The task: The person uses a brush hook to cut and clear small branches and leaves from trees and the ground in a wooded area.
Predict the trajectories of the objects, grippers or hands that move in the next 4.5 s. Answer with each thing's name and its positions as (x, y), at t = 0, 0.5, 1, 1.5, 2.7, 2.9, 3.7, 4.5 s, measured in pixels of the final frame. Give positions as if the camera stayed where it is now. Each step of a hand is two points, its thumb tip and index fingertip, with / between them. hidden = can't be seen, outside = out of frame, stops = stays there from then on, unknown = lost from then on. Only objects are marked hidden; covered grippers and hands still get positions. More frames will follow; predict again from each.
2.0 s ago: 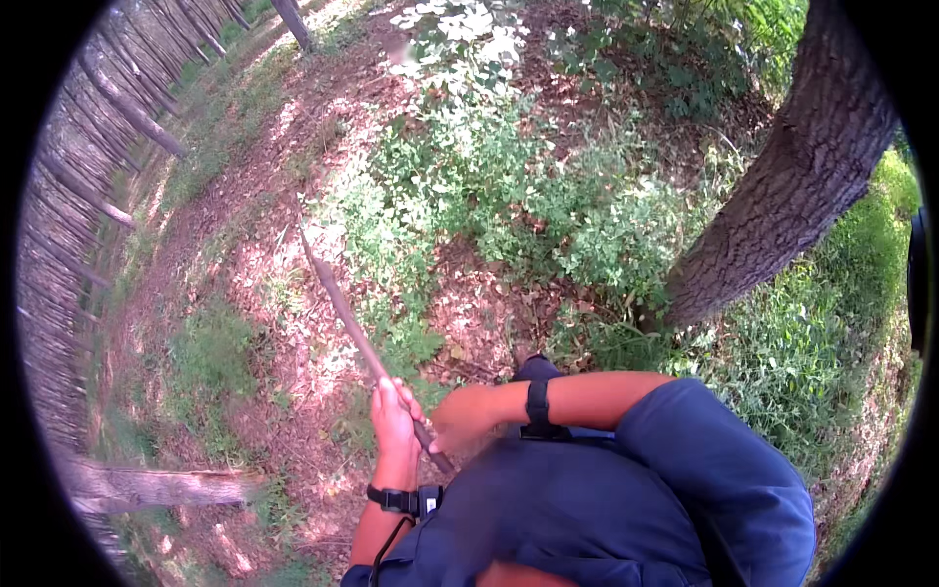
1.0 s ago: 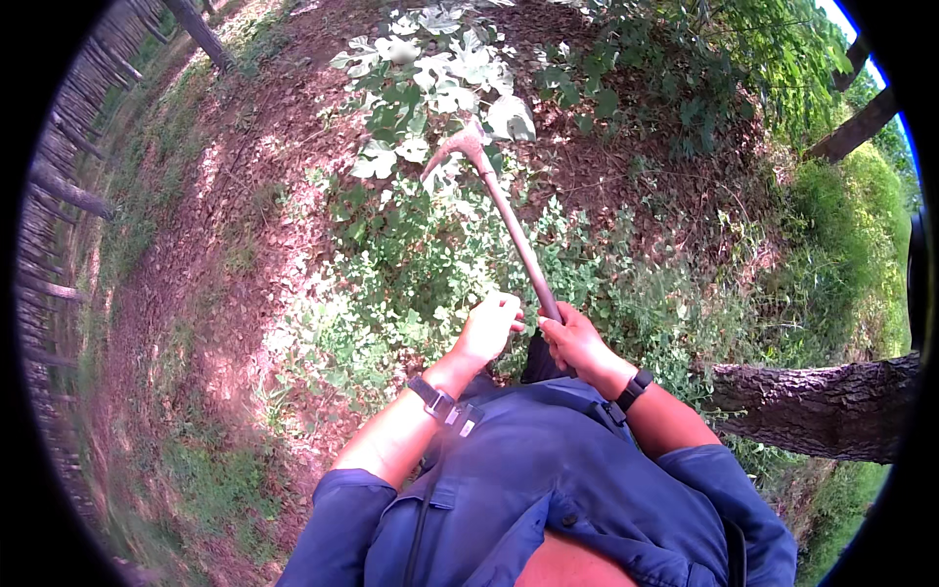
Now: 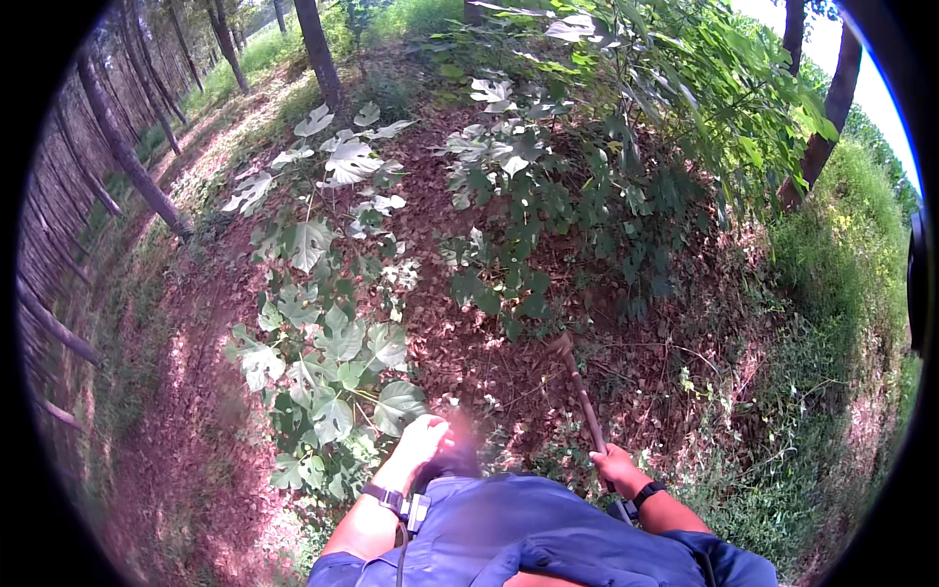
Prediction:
wooden-handled brush hook: (585, 406) (521, 308) (430, 200) (427, 138) (413, 80) (411, 79) (430, 87) (391, 127)
left hand: (446, 423)/(447, 424) (420, 308)/(418, 306) (377, 203)/(375, 204) (377, 168)/(374, 170) (366, 137)/(366, 142) (370, 130)/(369, 136) (379, 119)/(380, 124) (397, 131)/(396, 134)
right hand: (592, 454)/(595, 456) (538, 361)/(544, 368) (450, 236)/(455, 239) (441, 161)/(445, 164) (419, 91)/(422, 93) (420, 91)/(423, 92) (432, 92)/(430, 94) (394, 127)/(394, 128)

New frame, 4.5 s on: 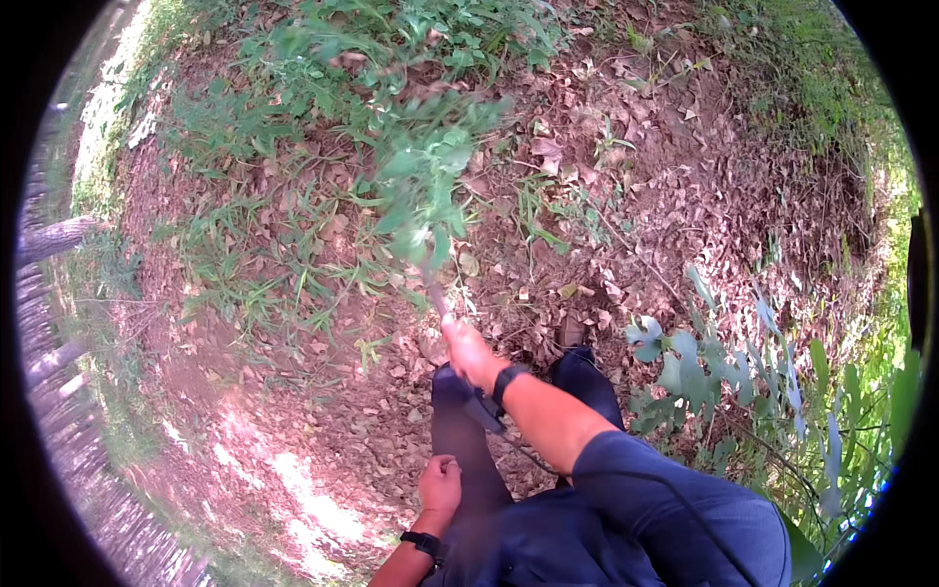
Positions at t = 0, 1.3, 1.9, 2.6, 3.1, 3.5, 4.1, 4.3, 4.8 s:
wooden-handled brush hook: (434, 288) (480, 233) (442, 145) (581, 68) (338, 368) (517, 134) outside (399, 78) (496, 39)
left hand: (454, 464)/(451, 461) (435, 452)/(434, 452) (422, 449)/(421, 448) (417, 450)/(417, 449) (417, 445)/(417, 444) (412, 439)/(415, 435) (427, 383)/(428, 380) (395, 364)/(397, 360) (372, 379)/(378, 374)
right hand: (448, 317)/(447, 340) (516, 311)/(517, 330) (448, 201)/(440, 225) (576, 95)/(563, 119) (369, 380)/(392, 386) (549, 206)/(549, 237) (611, 25)/(596, 35) (413, 120)/(421, 152) (515, 89)/(510, 113)

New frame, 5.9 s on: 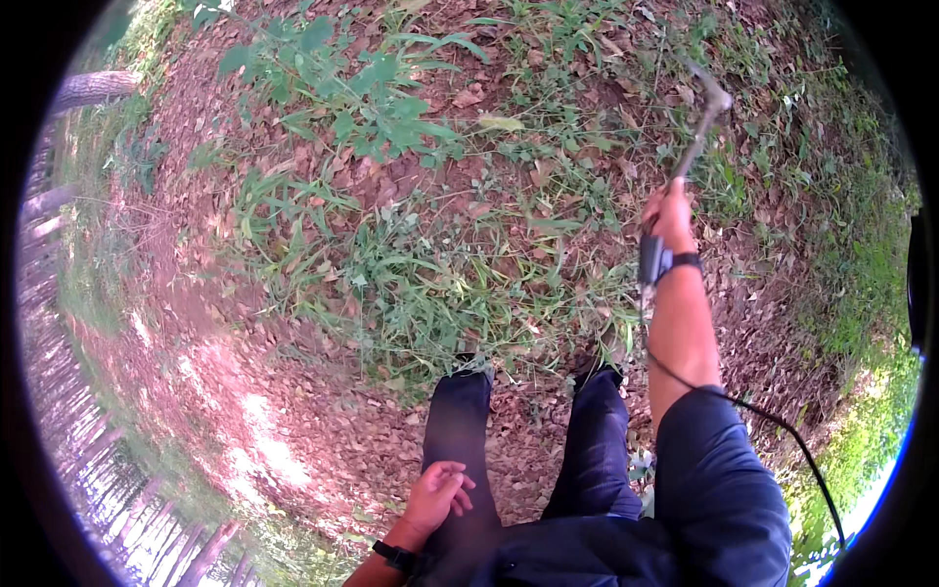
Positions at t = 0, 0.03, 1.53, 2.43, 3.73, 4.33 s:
wooden-handled brush hook: (697, 142) (706, 135) (327, 308) (768, 368) (784, 392) (801, 376)
left hand: (458, 476)/(461, 468) (457, 476)/(460, 469) (431, 472)/(438, 464) (493, 466)/(493, 456) (764, 421)/(758, 412) (792, 367)/(790, 364)
right hand: (669, 185)/(652, 202) (691, 163)/(673, 177) (365, 353)/(381, 375) (737, 403)/(719, 410) (765, 414)/(753, 418) (791, 366)/(790, 367)

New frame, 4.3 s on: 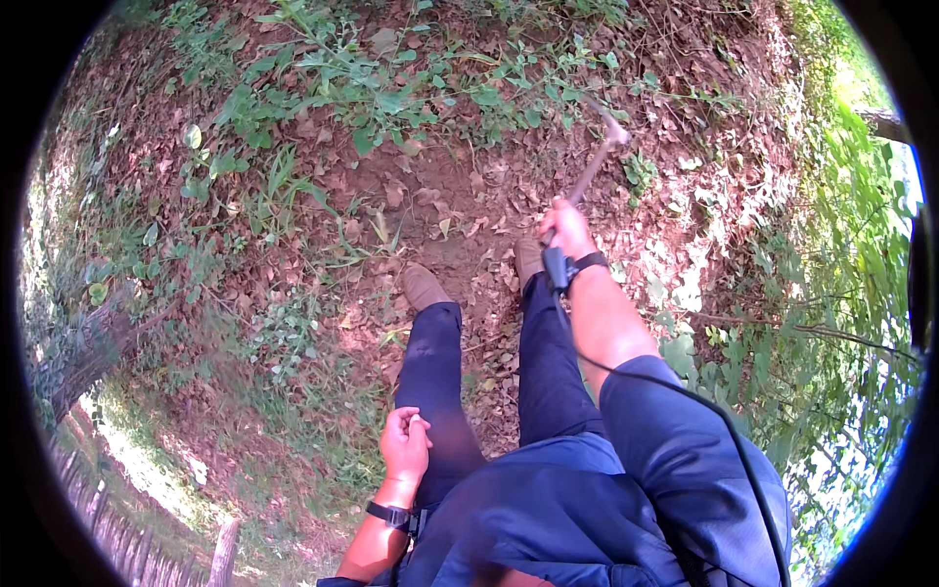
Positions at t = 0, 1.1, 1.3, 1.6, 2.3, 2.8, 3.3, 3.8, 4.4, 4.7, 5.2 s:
wooden-handled brush hook: (590, 172) (448, 211) (414, 294) (549, 90) (412, 247) outside (303, 267) outside (283, 266) (275, 42) (254, 111)
left hand: (415, 416)/(415, 410) (494, 414)/(489, 410) (490, 414)/(486, 410) (492, 414)/(488, 409) (463, 401)/(459, 395) (420, 387)/(420, 382) (443, 345)/(443, 343) (398, 347)/(396, 345) (380, 380)/(376, 376) (370, 385)/(369, 382) (364, 387)/(361, 382)
right hand: (557, 196)/(554, 208) (485, 268)/(493, 268) (498, 333)/(505, 325) (543, 152)/(549, 161) (481, 305)/(490, 296) (413, 41)/(418, 45) (381, 268)/(392, 256) outside (347, 277)/(361, 262) (314, 79)/(325, 74) (296, 140)/(306, 134)

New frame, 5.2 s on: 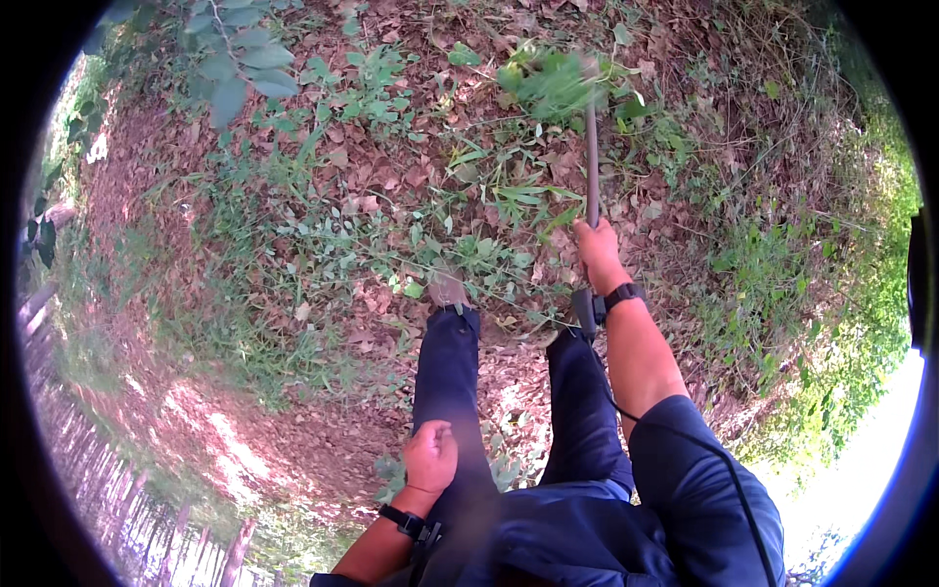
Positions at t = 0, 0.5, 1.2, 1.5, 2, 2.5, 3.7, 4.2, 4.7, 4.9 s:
wooden-handled brush hook: (593, 150) (510, 216) (580, 169) (718, 134) (459, 276) (701, 141) (649, 83) (657, 283) (671, 131) (546, 179)
right hand: (578, 221)/(584, 228) (506, 308)/(518, 305) (590, 269)/(598, 268) (673, 155)/(673, 168) (510, 353)/(518, 344) (662, 171)/(663, 181) (644, 125)/(657, 128) (676, 369)/(687, 367) (635, 178)/(633, 191) (531, 254)/(541, 256)

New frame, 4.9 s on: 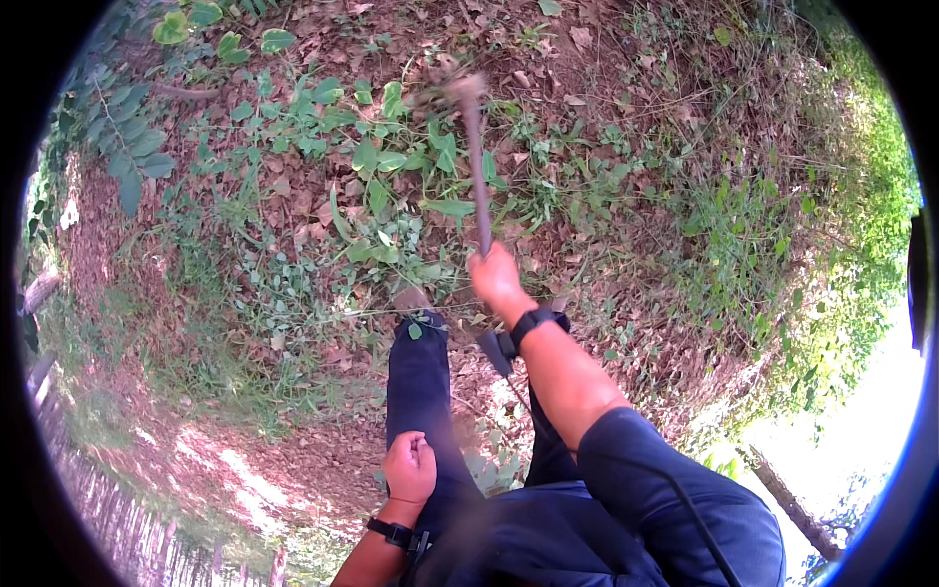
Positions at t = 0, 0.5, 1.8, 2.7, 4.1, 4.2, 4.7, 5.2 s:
wooden-handled brush hook: (478, 172) (509, 155) (338, 102) (581, 70) (208, 421) (208, 420) (235, 432) (138, 377)
left hand: (422, 442)/(420, 435) (420, 442)/(416, 436) (410, 442)/(408, 437) (420, 434)/(418, 431) (258, 444)/(257, 429) (257, 442)/(256, 429) (254, 447)/(257, 455) (154, 400)/(158, 399)
right hand: (474, 253)/(487, 252) (510, 244)/(522, 247) (334, 176)/(342, 185) (579, 159)/(587, 165) (266, 468)/(269, 432) (261, 471)/(265, 433) (121, 340)/(132, 314) unknown

